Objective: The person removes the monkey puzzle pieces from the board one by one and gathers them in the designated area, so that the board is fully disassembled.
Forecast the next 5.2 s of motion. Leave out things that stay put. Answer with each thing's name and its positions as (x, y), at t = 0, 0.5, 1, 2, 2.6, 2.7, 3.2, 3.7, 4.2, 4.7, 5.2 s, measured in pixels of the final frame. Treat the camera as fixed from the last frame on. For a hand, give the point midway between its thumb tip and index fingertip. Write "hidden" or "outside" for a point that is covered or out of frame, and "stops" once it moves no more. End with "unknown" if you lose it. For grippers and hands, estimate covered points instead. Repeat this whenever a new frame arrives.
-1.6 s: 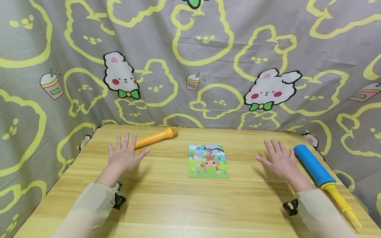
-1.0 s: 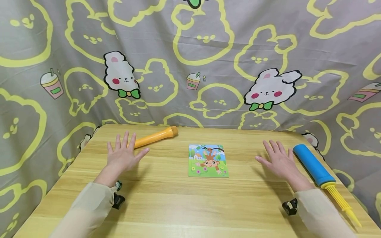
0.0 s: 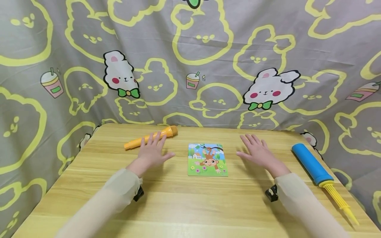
monkey puzzle board: (207, 159) (207, 159) (203, 162) (196, 168) (184, 177) stops
sky and leaves corner puzzle piece: (195, 149) (195, 149) (195, 149) (195, 149) (195, 149) (195, 149) (195, 149) (170, 166) (171, 166) (172, 165) (180, 159)
left hand: (170, 144) (192, 154) unknown
right hand: (240, 144) (224, 153) unknown

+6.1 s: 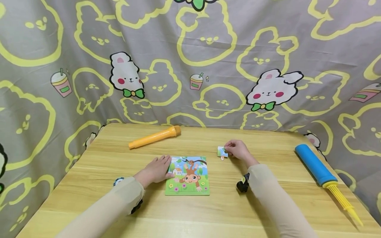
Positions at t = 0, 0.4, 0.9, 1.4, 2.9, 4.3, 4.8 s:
monkey tail and branch puzzle piece: (188, 162) (188, 162) (188, 162) (188, 162) (186, 163) (230, 154) (244, 155)
right hand: (226, 149) (225, 150) (224, 150) (204, 151) (181, 166) (233, 149) (248, 152)

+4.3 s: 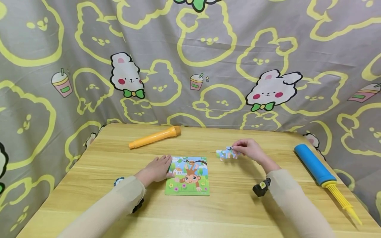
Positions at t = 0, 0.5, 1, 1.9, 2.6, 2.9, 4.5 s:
monkey tail and branch puzzle piece: (230, 153) (243, 155) (244, 156) hidden (245, 156) stops
right hand: (233, 149) (247, 152) (247, 153) (228, 148) (197, 168) stops

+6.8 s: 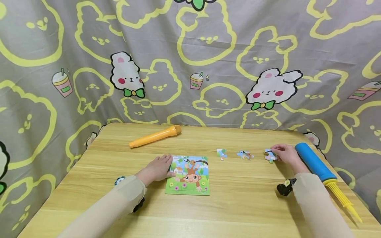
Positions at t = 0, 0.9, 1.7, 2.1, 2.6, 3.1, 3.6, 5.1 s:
little house puzzle piece: (178, 173) (178, 173) (178, 173) (178, 173) (178, 173) (177, 174) (178, 173) (222, 177)
right hand: (273, 150) (273, 150) (220, 151) (192, 167) (179, 175) (179, 175) (179, 175) (224, 173)

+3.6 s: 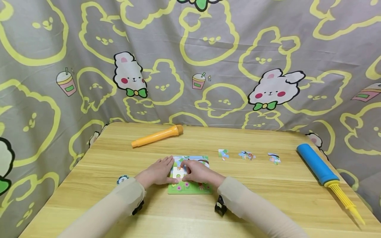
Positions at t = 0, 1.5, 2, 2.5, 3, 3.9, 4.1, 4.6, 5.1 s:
little house puzzle piece: (180, 173) (223, 177) (230, 179) stops
right hand: (181, 175) (226, 173) (232, 175) (231, 175) (222, 169) (193, 174) (191, 174) (190, 172) (191, 168)

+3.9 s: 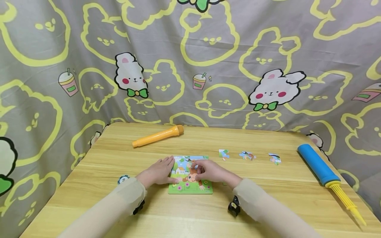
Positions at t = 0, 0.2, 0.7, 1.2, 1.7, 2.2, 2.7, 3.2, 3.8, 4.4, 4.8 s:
monkey face puzzle piece: (192, 175) (192, 174) (192, 174) (193, 173) (195, 173) (219, 169) (246, 173) (256, 180) stops
right hand: (193, 174) (192, 174) (190, 171) (191, 168) (197, 161) (223, 163) (250, 168) (260, 176) (258, 175) (227, 168) (206, 174)

